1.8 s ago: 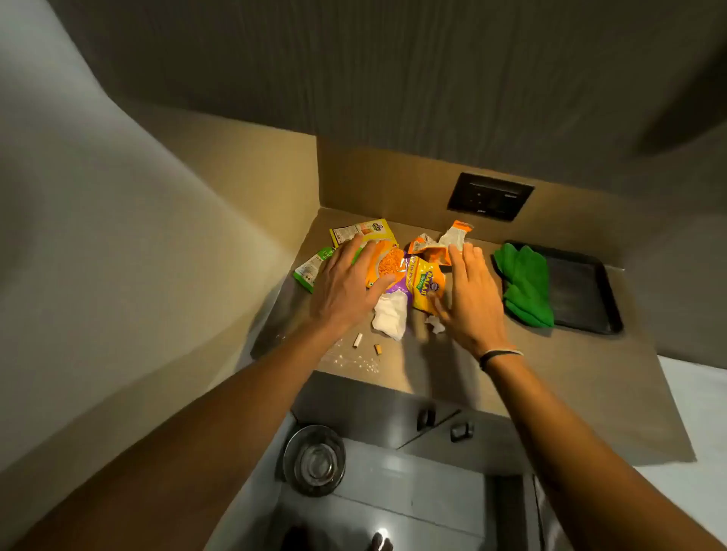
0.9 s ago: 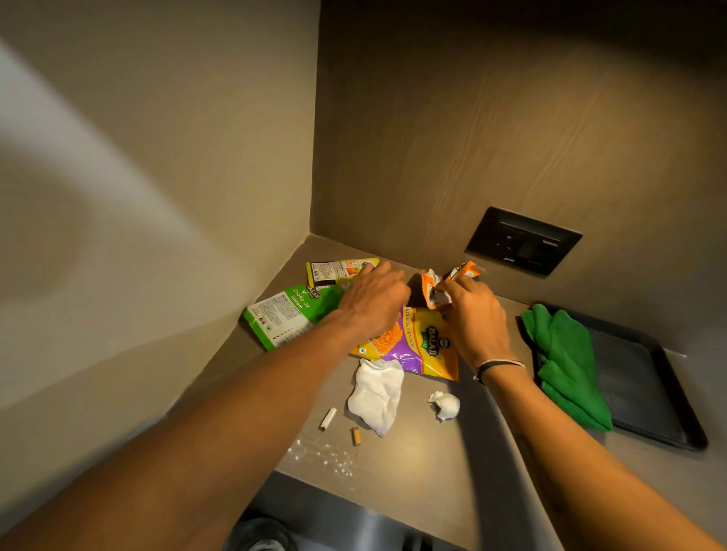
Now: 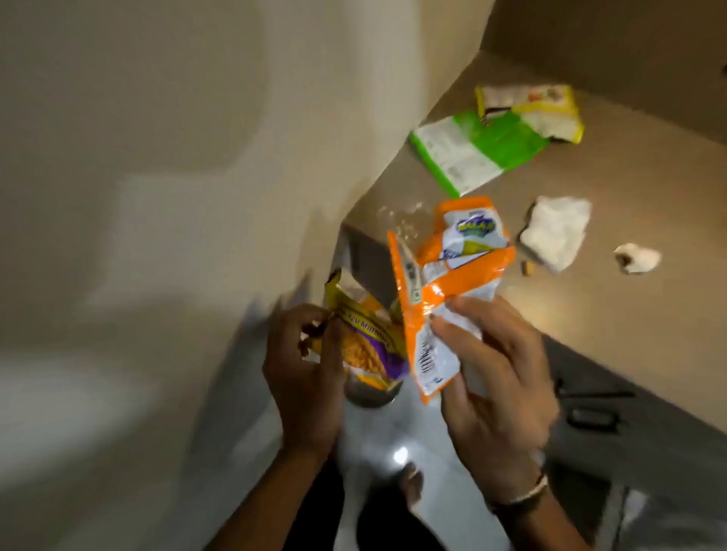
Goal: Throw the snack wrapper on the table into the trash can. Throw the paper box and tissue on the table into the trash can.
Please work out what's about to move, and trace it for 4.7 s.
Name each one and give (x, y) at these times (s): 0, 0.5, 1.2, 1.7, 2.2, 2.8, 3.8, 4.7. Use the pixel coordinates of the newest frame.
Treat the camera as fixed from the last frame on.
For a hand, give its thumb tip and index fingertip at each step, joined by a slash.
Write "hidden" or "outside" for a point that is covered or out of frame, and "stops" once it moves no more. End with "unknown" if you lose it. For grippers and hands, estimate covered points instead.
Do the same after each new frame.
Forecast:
yellow and purple snack bag: (361, 335) (357, 393) (361, 364) hidden hidden hidden hidden hidden
orange and white snack wrapper: (449, 284) (389, 354) (380, 366) (380, 366) (380, 366) (380, 366) hidden hidden
flat green paper box: (477, 148) (477, 148) (477, 148) (477, 148) (477, 148) (505, 102) (350, 368) (380, 374)
yellow and white wrapper: (532, 109) (532, 109) (532, 109) (532, 109) (532, 109) (548, 68) (367, 378) (362, 366)
left hand: (334, 323)/(330, 324) (335, 396)/(335, 397) (361, 378)/(356, 371) (387, 323)/(371, 278) (501, 161)/(486, 95) (493, 117)/(490, 119) (341, 385)/(344, 380) (360, 397)/(357, 363)
right hand: (462, 345)/(442, 323) (388, 373)/(390, 361) (390, 384)/(393, 363) (415, 318)/(434, 280) (527, 137)/(564, 60) (576, 93)/(570, 89) (380, 400)/(370, 384) (382, 395)/(396, 366)

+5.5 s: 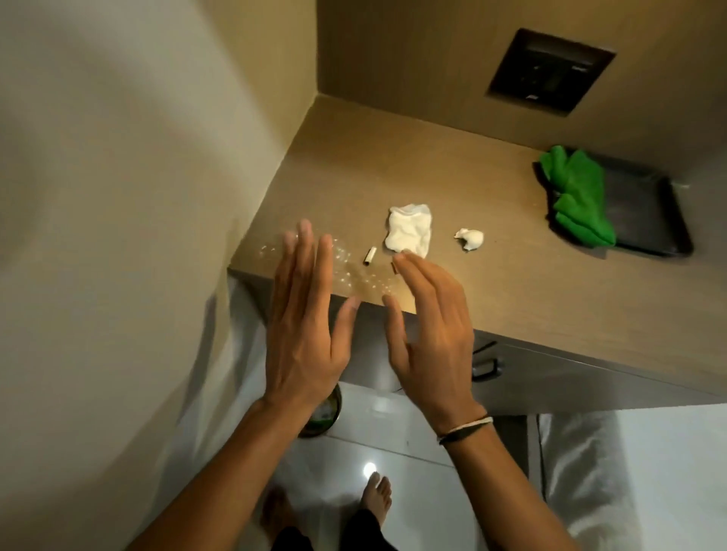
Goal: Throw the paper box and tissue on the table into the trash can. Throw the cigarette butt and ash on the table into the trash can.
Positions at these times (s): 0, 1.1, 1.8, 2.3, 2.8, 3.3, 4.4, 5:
large white tissue: (409, 228) (278, 433) (283, 402) hidden hidden hidden hidden hidden
small crumpled tissue ball: (469, 239) (323, 421) hidden hidden hidden hidden hidden hidden
left hand: (360, 286)/(334, 234) (274, 433)/(277, 424) (289, 423)/(284, 399) (327, 340)/(307, 299) (377, 253)/(366, 238) (317, 287)/(316, 281) (316, 442)/(307, 417) (397, 365)/(361, 308)
right hand: (401, 288)/(413, 248) (327, 427)/(317, 410) (329, 404)/(330, 380) (362, 329)/(367, 293) (393, 265)/(393, 255) (365, 301)/(363, 291) (350, 426)/(350, 411) (429, 368)/(456, 324)

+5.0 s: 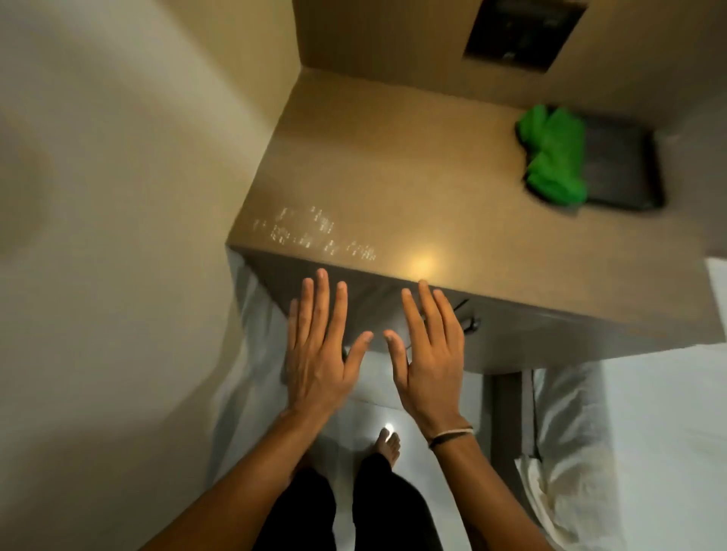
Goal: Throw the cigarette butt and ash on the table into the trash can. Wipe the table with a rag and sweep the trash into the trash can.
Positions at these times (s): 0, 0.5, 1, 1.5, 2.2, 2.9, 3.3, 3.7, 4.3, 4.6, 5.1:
green rag: (554, 155) (554, 155) (538, 145) (531, 122) (316, 375) (333, 365) (324, 382) (306, 348) (417, 204) (405, 223) (401, 221)
perforated metal trash can: (323, 373) (323, 373) (323, 373) (323, 373) (323, 373) (320, 368) (315, 397) (298, 374) (294, 342) stops
left hand: (369, 322)/(338, 276) (470, 206)/(448, 157) (473, 212)/(441, 170) (442, 226)/(410, 179) (303, 396)/(279, 376) (300, 385)/(293, 381) (284, 411)/(281, 408) (261, 420)/(251, 405) (256, 381)/(234, 363) (255, 382)/(232, 364) (248, 377)/(229, 361)
right hand: (395, 324)/(419, 286) (514, 167)/(547, 129) (514, 162)/(535, 134) (553, 150)/(558, 116) (342, 397)/(332, 369) (346, 379)/(335, 364) (338, 401)/(330, 373) (327, 372)/(317, 338) (418, 240)/(421, 204) (383, 256)/(401, 218) (364, 243)/(395, 209)

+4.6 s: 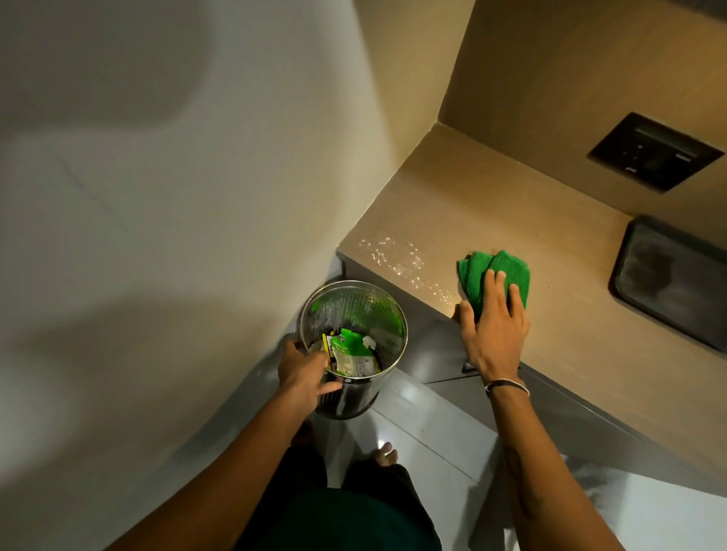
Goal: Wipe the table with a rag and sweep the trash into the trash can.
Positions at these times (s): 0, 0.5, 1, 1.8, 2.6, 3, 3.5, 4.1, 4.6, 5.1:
scattered white ash: (403, 266) (403, 266) (382, 253) hidden hidden hidden hidden hidden hidden hidden
green rag: (494, 279) (491, 276) (446, 250) (361, 260) (478, 282) (500, 308) (373, 245) (365, 353) (366, 380) (366, 387)
perforated metal trash can: (352, 343) (351, 341) (349, 342) (349, 347) (348, 338) (348, 339) (345, 344) (354, 348) (347, 380) (353, 380)
left hand: (325, 363)/(311, 342) (320, 357)/(309, 338) (320, 351)/(307, 336) (309, 362)/(313, 338) (312, 369)/(312, 338) (313, 364)/(313, 339) (309, 364)/(310, 337) (317, 369)/(315, 342) (321, 394)/(312, 380) (332, 392)/(334, 382)
right hand: (466, 303)/(492, 276) (453, 285)/(490, 265) (402, 259)/(444, 240) (372, 296)/(344, 266) (483, 315)/(504, 280) (457, 302)/(484, 291) (360, 283)/(359, 234) (371, 356)/(346, 325) (386, 409)/(367, 377) (374, 407)/(369, 382)

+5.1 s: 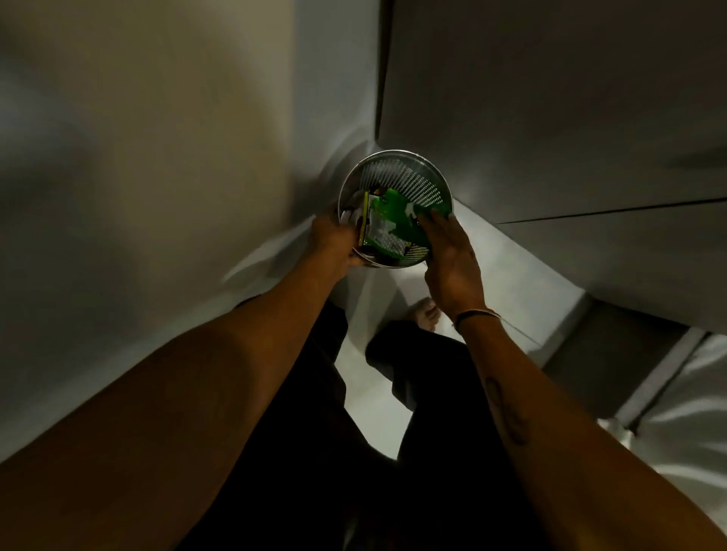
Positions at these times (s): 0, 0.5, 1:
green rag: (421, 223) (414, 199) hidden
perforated metal trash can: (394, 209) (401, 191) (690, 72)
left hand: (357, 231)/(361, 212) (371, 220)/(354, 195) unknown
right hand: (433, 258)/(426, 213) (434, 232)/(425, 195) unknown

